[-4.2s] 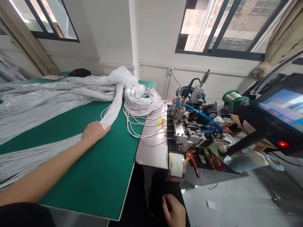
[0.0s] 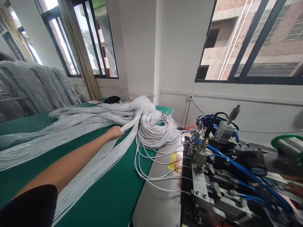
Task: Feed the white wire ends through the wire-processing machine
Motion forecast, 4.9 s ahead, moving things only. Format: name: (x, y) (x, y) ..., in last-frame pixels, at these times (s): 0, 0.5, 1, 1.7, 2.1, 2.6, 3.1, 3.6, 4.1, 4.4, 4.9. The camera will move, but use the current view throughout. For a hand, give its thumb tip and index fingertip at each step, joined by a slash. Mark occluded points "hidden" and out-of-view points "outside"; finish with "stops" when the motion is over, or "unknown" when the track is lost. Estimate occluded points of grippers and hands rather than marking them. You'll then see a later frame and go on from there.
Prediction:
bundle of white wires: hidden (72, 170) (49, 187) (159, 193) (155, 188) (153, 186) (154, 186) (154, 185) (155, 181) stops
single white wire: hidden hidden hidden hidden hidden outside outside outside (181, 222) (185, 221) outside

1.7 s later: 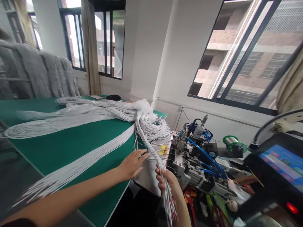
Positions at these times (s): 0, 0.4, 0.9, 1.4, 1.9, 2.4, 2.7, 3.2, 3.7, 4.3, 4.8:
bundle of white wires: (155, 156) (151, 160) stops
single white wire: hidden hidden hidden hidden hidden hidden hidden hidden (164, 197) (171, 183) (171, 179)
left hand: (141, 168)/(150, 156) (161, 174)/(162, 175) (159, 173)/(167, 177) (162, 174)/(161, 176) (161, 173)/(163, 176) (159, 174)/(164, 175) (157, 174)/(163, 176) (157, 172)/(164, 174) (159, 170)/(165, 174) (161, 175)/(165, 178) (162, 175)/(166, 177)
right hand: (161, 171)/(158, 171) (160, 193)/(158, 200) (177, 192)/(177, 195) unknown

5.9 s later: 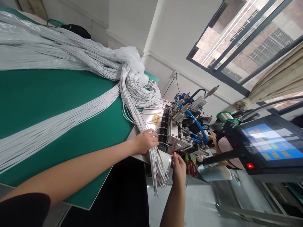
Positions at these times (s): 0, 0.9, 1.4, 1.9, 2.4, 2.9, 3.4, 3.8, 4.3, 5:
single white wire: hidden (169, 157) (167, 153) (167, 153) (167, 152) (164, 148) (162, 145) (163, 147) (162, 146) hidden
left hand: (152, 144)/(157, 145) (157, 147)/(161, 150) (157, 144)/(155, 147) (156, 144)/(159, 147) (154, 144)/(160, 147) (155, 142)/(158, 144) (155, 140)/(155, 142) (153, 141)/(154, 143) (153, 140)/(161, 139) (158, 143)/(160, 144)
right hand: (174, 154)/(173, 161) (182, 161)/(180, 159) (180, 157)/(175, 156) (178, 155)/(174, 154) (178, 156)/(174, 154) (171, 153)/(172, 153) (170, 149)/(171, 154) (170, 148)/(170, 152) (176, 157)/(175, 163) (163, 159)/(158, 157)

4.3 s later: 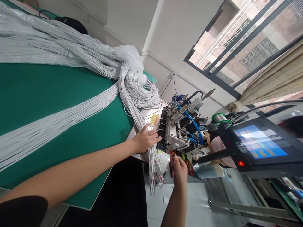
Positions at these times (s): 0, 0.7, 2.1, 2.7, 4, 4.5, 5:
single white wire: hidden (159, 155) (165, 149) (163, 147) hidden hidden hidden
left hand: (152, 140)/(160, 139) (158, 142)/(160, 144) (157, 144)/(160, 146) (153, 144)/(158, 145) (158, 146)/(163, 149) (158, 145)/(155, 146) (157, 144)/(156, 148)
right hand: (175, 156)/(173, 162) (163, 158)/(158, 156) (169, 152)/(169, 152) (169, 148)/(169, 153) (177, 157)/(176, 156) (176, 154)/(174, 153) (173, 154)/(171, 152)

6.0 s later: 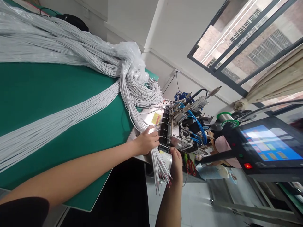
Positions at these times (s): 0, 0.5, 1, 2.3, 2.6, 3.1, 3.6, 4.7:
single white wire: hidden hidden (164, 159) (164, 149) (164, 149) (166, 148) stops
left hand: (153, 142)/(154, 144) (153, 143)/(157, 144) (159, 143)/(161, 145) (158, 143)/(155, 146) (155, 143)/(154, 146) (156, 142)/(156, 146) (155, 143)/(161, 145) (153, 143)/(159, 144)
right hand: (171, 148)/(172, 154) (174, 153)/(172, 158) (170, 166)/(168, 166) (172, 148)/(170, 151) (170, 148)/(169, 150) (173, 147)/(171, 150) (172, 148)/(171, 152) (172, 149)/(170, 153)

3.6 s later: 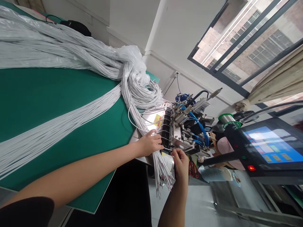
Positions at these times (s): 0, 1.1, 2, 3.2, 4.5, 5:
single white wire: hidden hidden (170, 172) (172, 161) (168, 149) (165, 151)
right hand: (174, 150)/(173, 154) (173, 150)/(172, 155) (177, 180)/(174, 180) (183, 162)/(179, 164) (173, 150)/(173, 155) (181, 160)/(179, 168)

